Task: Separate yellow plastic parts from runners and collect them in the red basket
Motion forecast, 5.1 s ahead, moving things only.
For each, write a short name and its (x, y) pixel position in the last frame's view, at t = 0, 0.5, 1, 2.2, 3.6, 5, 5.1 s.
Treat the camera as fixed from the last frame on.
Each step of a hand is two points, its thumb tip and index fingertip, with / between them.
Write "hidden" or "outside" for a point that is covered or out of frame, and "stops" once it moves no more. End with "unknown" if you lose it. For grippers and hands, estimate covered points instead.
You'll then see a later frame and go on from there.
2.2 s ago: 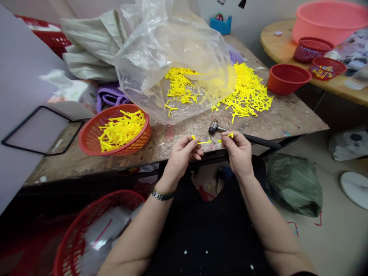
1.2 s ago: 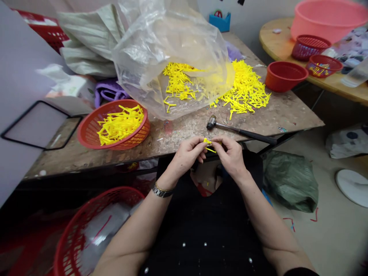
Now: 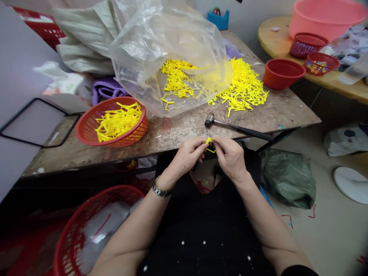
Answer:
yellow plastic part: (208, 146) (209, 148) (208, 149) (210, 152) (213, 147) (196, 124) (197, 124)
yellow plastic part with pin: (210, 140) (210, 141) (209, 142) (211, 144) (219, 140) (196, 120) (196, 120)
left hand: (210, 145)/(212, 149) (211, 145)/(211, 150) (208, 146)/(209, 153) (211, 147)/(210, 155) (216, 150)/(214, 155) (191, 123)/(191, 127) (191, 123)/(191, 127)
right hand: (216, 144)/(208, 140) (216, 145)/(208, 140) (214, 148)/(205, 142) (217, 148)/(209, 142) (220, 143)/(218, 142) (237, 130)/(236, 129) (237, 130)/(236, 129)

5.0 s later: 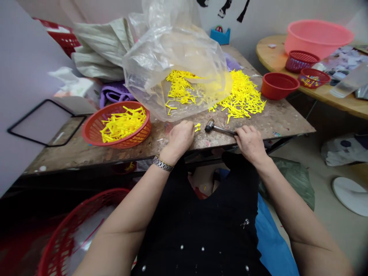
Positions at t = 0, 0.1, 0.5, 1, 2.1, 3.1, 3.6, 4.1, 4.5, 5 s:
small hammer with black handle: (234, 133) (234, 133) (227, 136) (223, 132) (222, 136) (230, 135) (231, 134) (231, 133) (233, 134) (234, 134)
yellow plastic part: (197, 130) (197, 129) (197, 129) (197, 129) (197, 129) (194, 129) (118, 96) hidden hidden hidden
yellow plastic part with pin: (197, 125) (197, 125) (197, 125) (197, 125) (197, 125) (191, 124) (113, 94) hidden hidden hidden
left hand: (192, 128)/(192, 132) (192, 128)/(192, 131) (192, 128)/(191, 132) (191, 128)/(191, 132) (192, 128)/(192, 131) (188, 127)/(190, 130) (112, 102)/(116, 100) (174, 107)/(176, 107) (170, 110)/(171, 111) (172, 109)/(174, 110)
right hand: (236, 136)/(235, 135) (236, 136)/(234, 135) (227, 139)/(223, 136) (224, 137)/(220, 128) (224, 138)/(220, 131) (232, 139)/(230, 133) (233, 135)/(230, 132) (232, 135)/(231, 131) (232, 135)/(230, 131) (236, 127)/(233, 125)

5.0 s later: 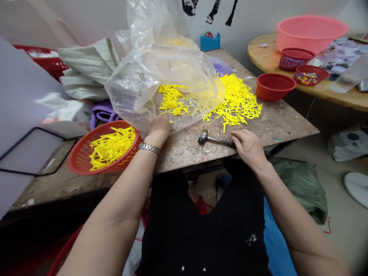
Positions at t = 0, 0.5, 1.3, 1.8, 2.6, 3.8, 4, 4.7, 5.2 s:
yellow plastic part: hidden (176, 124) (193, 156) (193, 158) (204, 164) (205, 169) (206, 169) (208, 168) (206, 159)
yellow plastic part with pin: hidden hidden hidden (223, 127) (214, 158) (214, 163) (214, 164) (217, 163) (215, 158)
left hand: (165, 123)/(167, 122) (175, 124)/(174, 125) (196, 152)/(193, 153) (197, 154)/(194, 155) (207, 161)/(206, 158) (208, 166)/(210, 164) (208, 166)/(210, 165) (211, 165)/(214, 165) (208, 164)/(209, 166)
right hand: (233, 137)/(229, 135) (223, 127)/(227, 129) (222, 128)/(225, 128) (228, 130)/(226, 132) (219, 161)/(212, 153) (219, 170)/(208, 159) (219, 171)/(208, 160) (220, 171)/(212, 159) (216, 166)/(213, 156)

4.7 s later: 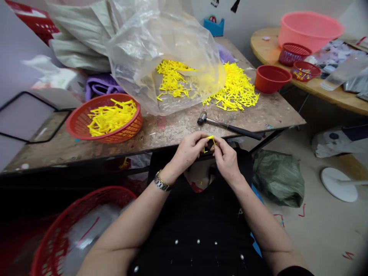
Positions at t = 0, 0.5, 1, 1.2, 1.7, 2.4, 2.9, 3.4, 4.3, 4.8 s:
small hammer with black handle: (229, 127) (229, 127) (227, 127) (226, 126) (227, 127) (217, 128) (214, 123) (215, 127) (220, 123) (228, 127)
yellow plastic part: (205, 143) (204, 135) (190, 119) (188, 116) (191, 116) (190, 117) (190, 116) (191, 116) (191, 116) (187, 115)
yellow plastic part with pin: (213, 140) (212, 135) (194, 122) stops
left hand: (208, 140)/(211, 141) (205, 139)/(206, 142) (186, 122)/(187, 126) (183, 119)/(184, 122) (185, 119)/(186, 122) stops
right hand: (216, 147)/(209, 136) (213, 142)/(210, 135) (227, 131)/(227, 128) (228, 129)/(227, 127) (229, 128)/(226, 129) (217, 131)/(212, 123) (216, 127)/(212, 115) (217, 127)/(213, 116) (220, 128)/(217, 118) (228, 130)/(226, 124)

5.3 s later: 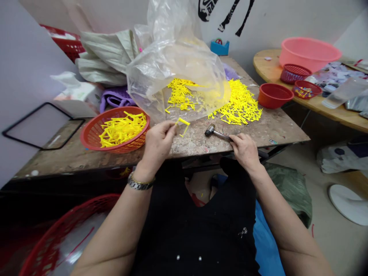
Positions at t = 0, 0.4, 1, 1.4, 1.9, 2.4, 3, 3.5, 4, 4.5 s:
yellow plastic part: hidden hidden hidden hidden hidden hidden (192, 107) (188, 133) (184, 132) (182, 131)
left hand: (176, 127)/(179, 130) (116, 111)/(119, 111) (185, 133)/(190, 132) (188, 138)/(194, 136) (188, 139)/(194, 137) (189, 139)/(194, 138) (184, 135)/(185, 126) (186, 134)/(190, 131) (183, 132)/(186, 131) (182, 130)/(184, 131)
right hand: (232, 142)/(228, 137) (232, 141)/(228, 137) (233, 135)/(230, 134) (218, 119)/(215, 120) (194, 106)/(196, 106) (195, 108)/(195, 108) (196, 109)/(196, 112) (191, 130)/(192, 133) (194, 104)/(193, 106) (194, 105)/(191, 107)

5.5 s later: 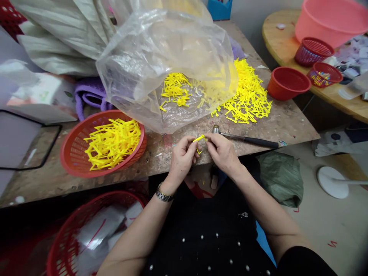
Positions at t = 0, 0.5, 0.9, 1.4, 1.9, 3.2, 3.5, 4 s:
small hammer with black handle: (246, 140) (246, 140) (246, 140) (246, 140) (246, 140) (246, 139) (241, 144) (230, 150)
yellow plastic part: (198, 141) (200, 143) (200, 145) (203, 147) (204, 143) (203, 133) stops
left hand: (200, 141)/(198, 142) (200, 143)/(200, 145) (201, 145)/(202, 148) (202, 147)/(204, 151) (205, 148)/(205, 145) (198, 134)/(199, 137) stops
right hand: (209, 142)/(200, 138) (209, 145)/(201, 141) (210, 147)/(202, 144) (211, 150)/(203, 147) (213, 147)/(208, 142) (244, 141)/(243, 140) (242, 145)/(237, 144) (230, 152)/(223, 144)

